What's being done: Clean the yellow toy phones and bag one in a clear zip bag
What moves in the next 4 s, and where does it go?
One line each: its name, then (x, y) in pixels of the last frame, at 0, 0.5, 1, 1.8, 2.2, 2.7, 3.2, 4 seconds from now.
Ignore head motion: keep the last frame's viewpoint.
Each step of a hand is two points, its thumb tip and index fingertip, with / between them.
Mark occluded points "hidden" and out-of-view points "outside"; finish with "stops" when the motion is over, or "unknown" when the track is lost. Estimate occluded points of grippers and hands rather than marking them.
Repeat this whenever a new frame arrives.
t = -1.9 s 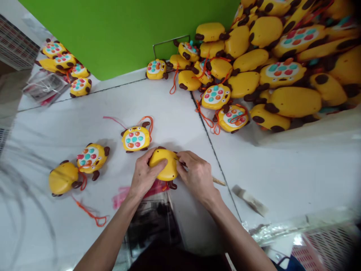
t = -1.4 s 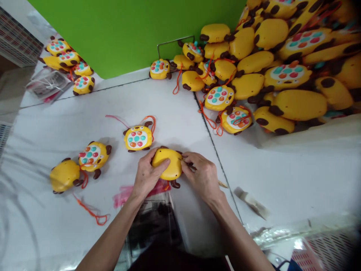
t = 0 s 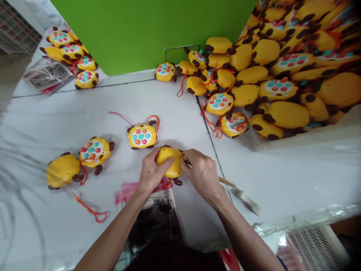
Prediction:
yellow toy phone: (170, 162) (170, 162) (170, 162) (170, 162) (170, 163) (172, 161) (182, 158) (183, 156)
wooden-handled knife: (211, 175) (211, 176) (211, 176) (211, 175) (212, 177) (206, 168) (201, 175) (197, 172)
left hand: (172, 158)/(170, 149) (171, 158)/(170, 150) (172, 158)/(169, 150) (171, 158)/(169, 149) (172, 157)/(170, 149) (169, 158)/(166, 144) (185, 143)/(181, 142) (185, 143)/(182, 140)
right hand: (187, 160)/(184, 162) (187, 159)/(183, 161) (187, 159)/(183, 161) (187, 159)/(183, 161) (191, 159)/(186, 162) (195, 164)/(194, 171) (195, 171)/(192, 175) (192, 168)/(190, 171)

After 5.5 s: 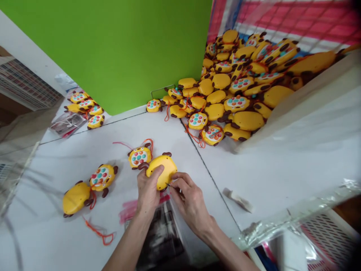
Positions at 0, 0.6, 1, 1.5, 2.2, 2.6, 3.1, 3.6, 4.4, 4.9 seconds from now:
yellow toy phone: (161, 172) (156, 181) (143, 205) (132, 246) (134, 251) (135, 263) outside outside outside outside
wooden-handled knife: (179, 192) (175, 202) (163, 228) (157, 263) outside outside outside outside outside outside
left hand: (165, 164)/(159, 162) (160, 173)/(155, 170) (146, 196)/(142, 195) (135, 237)/(124, 238) (136, 242)/(124, 244) (137, 253)/(132, 245) outside outside outside outside
right hand: (174, 187)/(170, 191) (169, 198)/(166, 203) (159, 224)/(155, 232) (149, 261)/outside (151, 270)/outside outside outside outside outside outside

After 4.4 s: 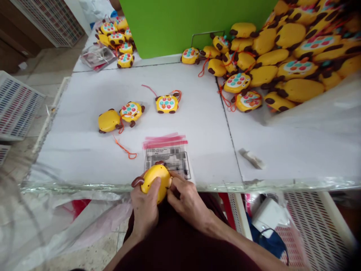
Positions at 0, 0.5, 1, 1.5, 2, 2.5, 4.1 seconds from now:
yellow toy phone: (156, 183) (156, 181) (156, 181) (156, 181) (155, 182) (151, 167) (141, 109)
wooden-handled knife: (176, 193) (174, 196) (175, 197) (174, 197) (174, 197) (192, 184) hidden
left hand: (159, 176)/(152, 177) (157, 175)/(151, 179) (157, 175)/(152, 177) (158, 175)/(152, 176) (157, 176)/(151, 179) (149, 158)/(145, 158) (129, 99)/(131, 101)
right hand: (171, 191)/(173, 198) (170, 195)/(173, 200) (170, 196)/(173, 200) (169, 195)/(173, 200) (169, 195)/(173, 201) (183, 179)/(185, 189) (188, 103)/(189, 114)

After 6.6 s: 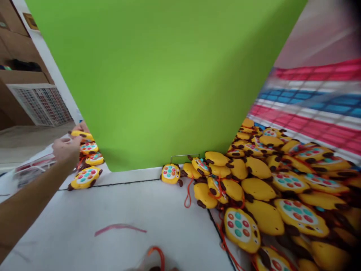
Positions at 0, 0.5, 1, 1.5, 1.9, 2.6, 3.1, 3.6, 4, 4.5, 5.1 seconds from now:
yellow toy phone: (171, 174) (171, 173) (176, 201) (178, 234) outside hidden hidden hidden hidden hidden hidden

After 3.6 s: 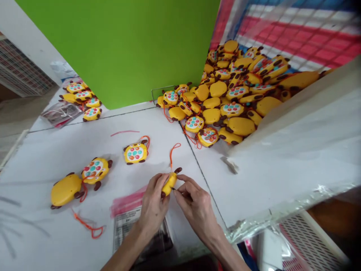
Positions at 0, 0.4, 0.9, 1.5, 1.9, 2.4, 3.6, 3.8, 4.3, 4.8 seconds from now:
yellow toy phone: (169, 184) (170, 184) (171, 184) (171, 183) (171, 185) (170, 183) (161, 185) (164, 184) (158, 184) (156, 188)
wooden-handled knife: (187, 196) (188, 197) (192, 200) (191, 199) (193, 198) (189, 201) (224, 191) stops
small white wiping cloth: (230, 164) (230, 164) (230, 164) (230, 164) (230, 164) (230, 164) (230, 163) (188, 187) (160, 173) (156, 177)
left hand: (164, 192)/(169, 174) (166, 192)/(172, 173) (165, 193)/(171, 173) (164, 193)/(171, 173) (163, 193)/(171, 175) (162, 193)/(169, 173) (155, 190)/(159, 178) (156, 192)/(163, 176) (153, 190)/(157, 175) (150, 193)/(156, 177)
right hand: (178, 190)/(178, 196) (179, 188)/(178, 196) (178, 190)/(179, 198) (178, 190)/(178, 199) (181, 189)/(178, 197) (177, 192)/(175, 200) (229, 163)/(226, 159) (188, 181)/(189, 181) (164, 170)/(162, 171) (159, 172)/(160, 178)

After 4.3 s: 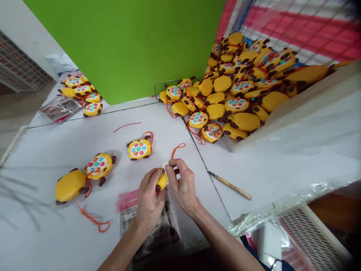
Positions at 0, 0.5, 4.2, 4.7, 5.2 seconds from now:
yellow toy phone: (163, 180) (161, 184) (111, 146) stops
small white wiping cloth: (168, 169) (164, 173) (230, 163) stops
yellow toy phone: hidden hidden (152, 160) (144, 155) (136, 151)
yellow toy phone: (215, 98) (215, 98) (215, 98) (212, 97) (207, 97)
left hand: (160, 186)/(163, 171) (157, 189)/(162, 172) (153, 157)/(146, 151) unknown
right hand: (171, 166)/(169, 167) (165, 168)/(167, 174) (155, 155)/(153, 147) (211, 98)/(213, 91) (211, 95)/(210, 91)

